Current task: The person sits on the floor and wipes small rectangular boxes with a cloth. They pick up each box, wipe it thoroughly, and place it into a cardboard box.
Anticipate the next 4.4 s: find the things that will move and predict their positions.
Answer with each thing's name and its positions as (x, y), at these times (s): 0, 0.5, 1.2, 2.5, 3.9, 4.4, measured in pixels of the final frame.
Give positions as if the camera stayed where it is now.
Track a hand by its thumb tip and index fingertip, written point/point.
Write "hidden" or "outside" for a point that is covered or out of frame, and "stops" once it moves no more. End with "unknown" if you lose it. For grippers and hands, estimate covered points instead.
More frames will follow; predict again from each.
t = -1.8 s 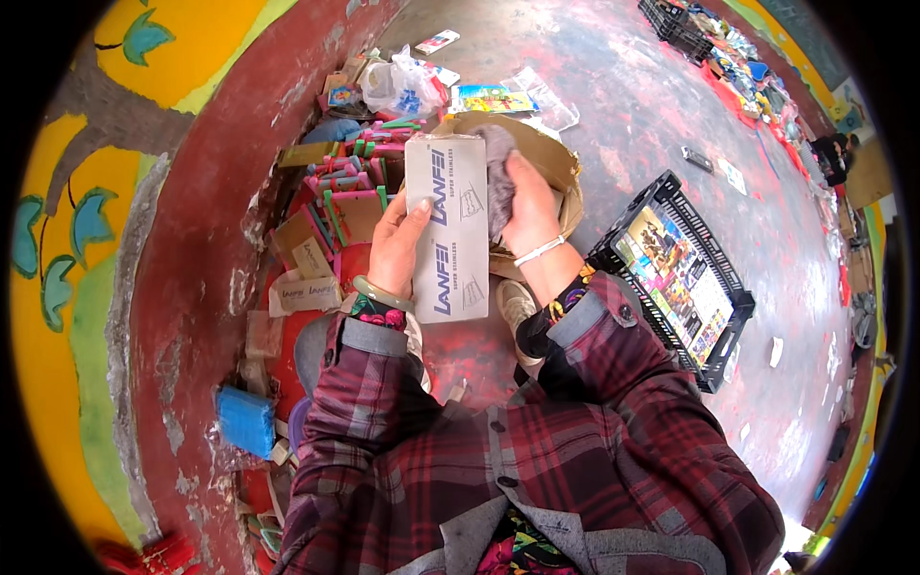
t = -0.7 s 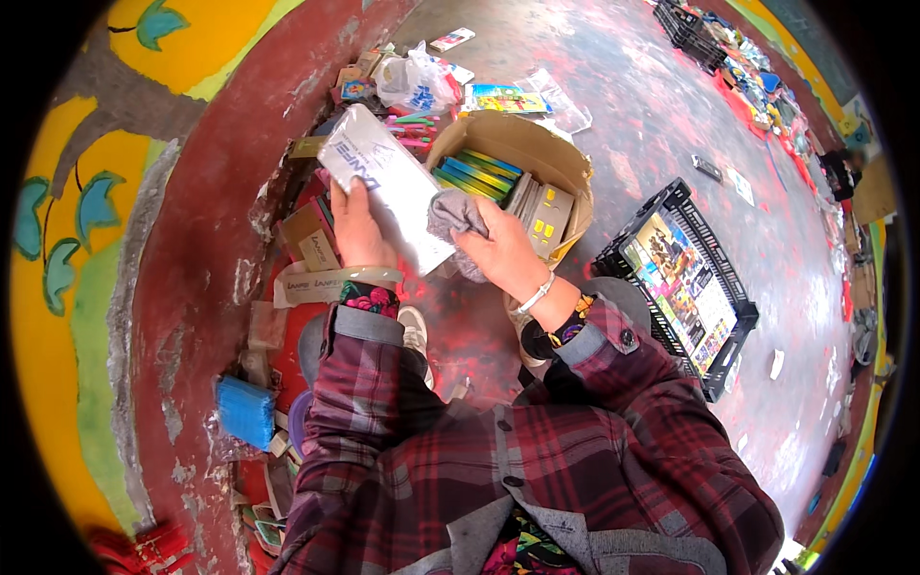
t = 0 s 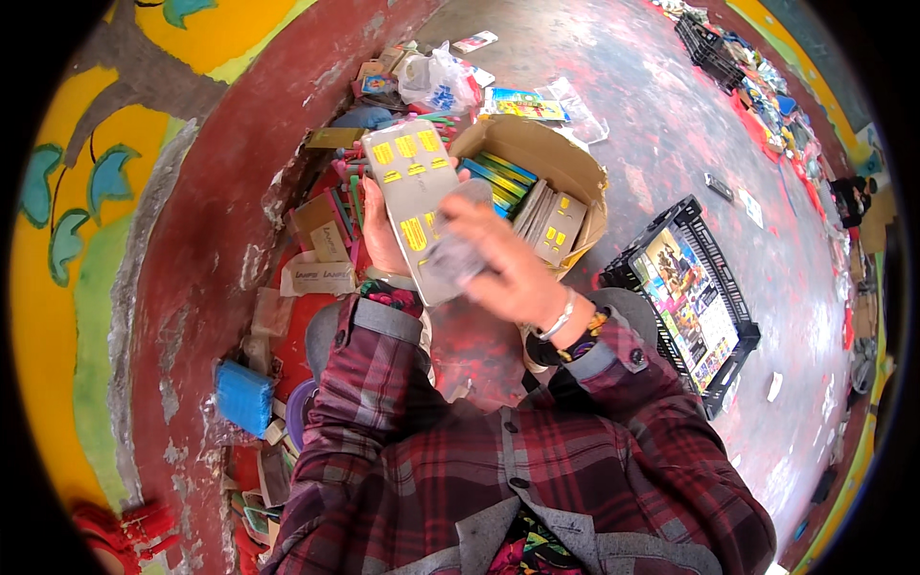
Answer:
flat gray LANFEI box with yellow labels: (418, 210) (481, 244) (420, 203) (398, 208) (489, 250) (501, 258)
gray wiping cloth: (459, 244) (471, 195) (433, 246) (467, 254) (482, 189) (552, 182)
left hand: (360, 178)/(430, 149) (440, 204)/(480, 194) (372, 180)/(424, 162) (360, 199)/(372, 185) (452, 208)/(495, 199) (485, 221)/(532, 231)
right hand: (465, 281)/(448, 226) (465, 222)/(473, 169) (433, 290)/(416, 241) (475, 232)/(482, 206) (478, 224)/(490, 166) (564, 164)/(570, 157)

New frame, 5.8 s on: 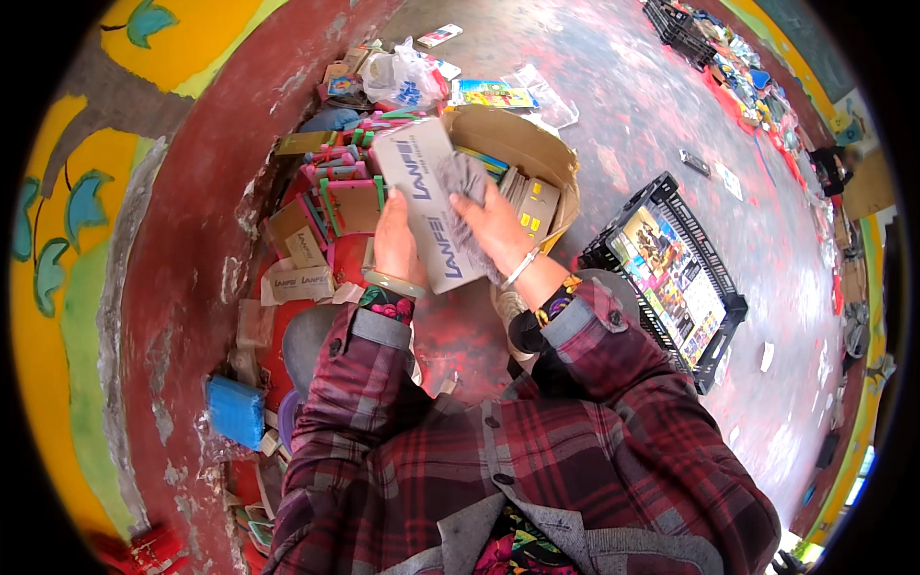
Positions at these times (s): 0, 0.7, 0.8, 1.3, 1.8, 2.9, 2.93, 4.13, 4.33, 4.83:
flat gray LANFEI box with yellow labels: (436, 204) (439, 204) (455, 211) (407, 200) (394, 184) (438, 187) (438, 184) (508, 214) (503, 211) (506, 206)
gray wiping cloth: (466, 198) (430, 222) (440, 193) (414, 229) (467, 228) hidden hidden (399, 210) (394, 215) (401, 213)
left hand: (393, 191)/(417, 181) (385, 187)/(422, 180) (396, 191)/(434, 183) (354, 182)/(391, 165) (361, 187)/(376, 169) (401, 176)/(424, 174) (391, 176)/(416, 174) (360, 196)/(375, 198) (353, 205)/(368, 207) (362, 200)/(377, 204)
right hand: (451, 194)/(463, 177) (426, 254)/(419, 203) (436, 230)/(432, 180) (421, 262)/(408, 220) (470, 188)/(440, 192) (460, 180)/(450, 173) (464, 172)/(455, 166) (543, 217)/(538, 219) (516, 211)/(517, 216) (496, 207)/(520, 186)

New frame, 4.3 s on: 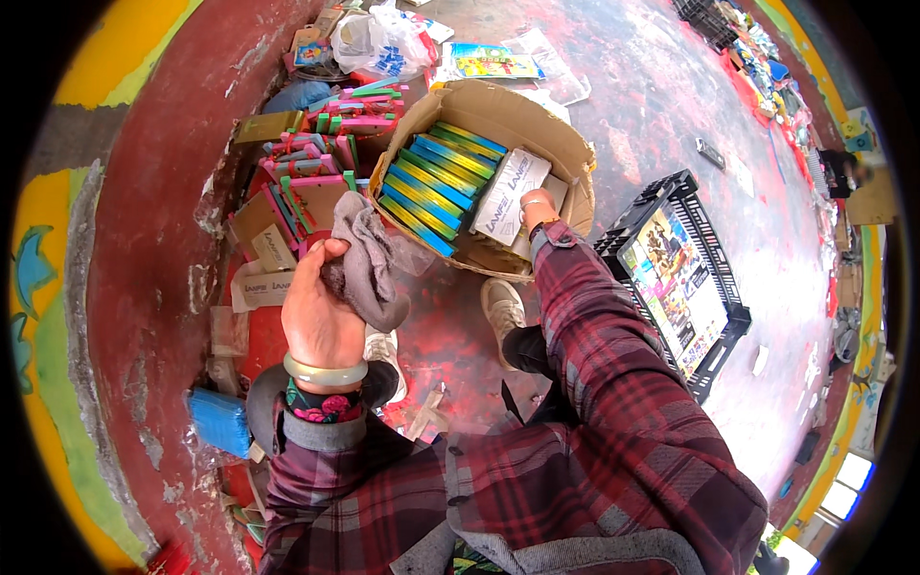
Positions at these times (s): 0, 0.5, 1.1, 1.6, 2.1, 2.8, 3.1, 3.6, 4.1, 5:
gray wiping cloth: (367, 260) (376, 259) (384, 257) (394, 257) (390, 256) (388, 260) (385, 260) (375, 260) (185, 362) (309, 420)
left hand: (310, 247)/(331, 251) (321, 242)/(342, 247) (333, 240)/(353, 248) (341, 239)/(362, 247) (336, 242)/(356, 246) (337, 244)/(360, 249) (335, 246)/(358, 249) (331, 245)/(333, 222) (183, 385)/(163, 360) (327, 418)/(307, 415)
right hand: (526, 198)/(526, 203) (503, 199)/(534, 175) (487, 215)/(516, 174) (532, 203)/(548, 189) (534, 218)/(553, 192) (503, 208)/(522, 167) (505, 222)/(518, 175) (491, 163)/(490, 144) (505, 342)/(501, 319) (504, 301)/(498, 284)

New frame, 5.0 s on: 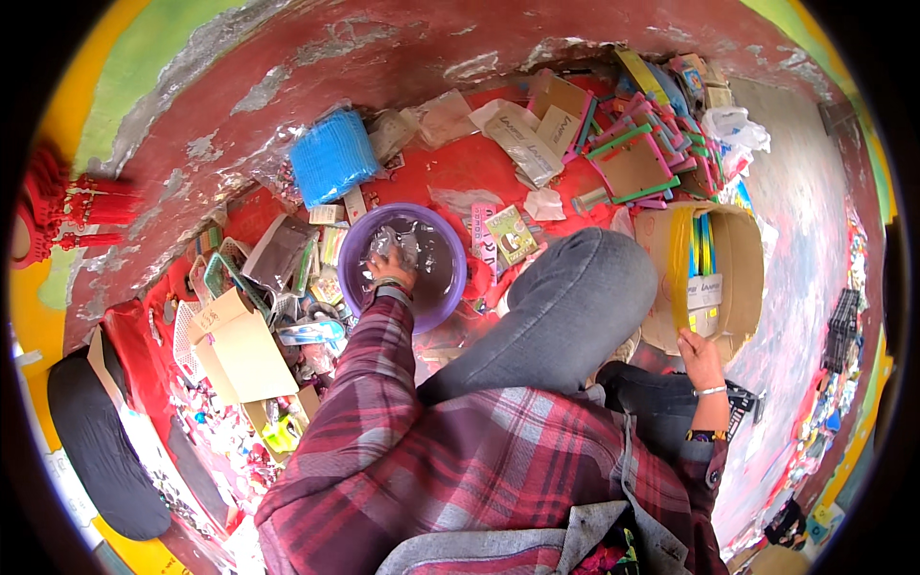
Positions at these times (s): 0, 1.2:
gray wiping cloth: (394, 253) (415, 273)
left hand: (415, 269)/(395, 247) (414, 262)/(419, 254)

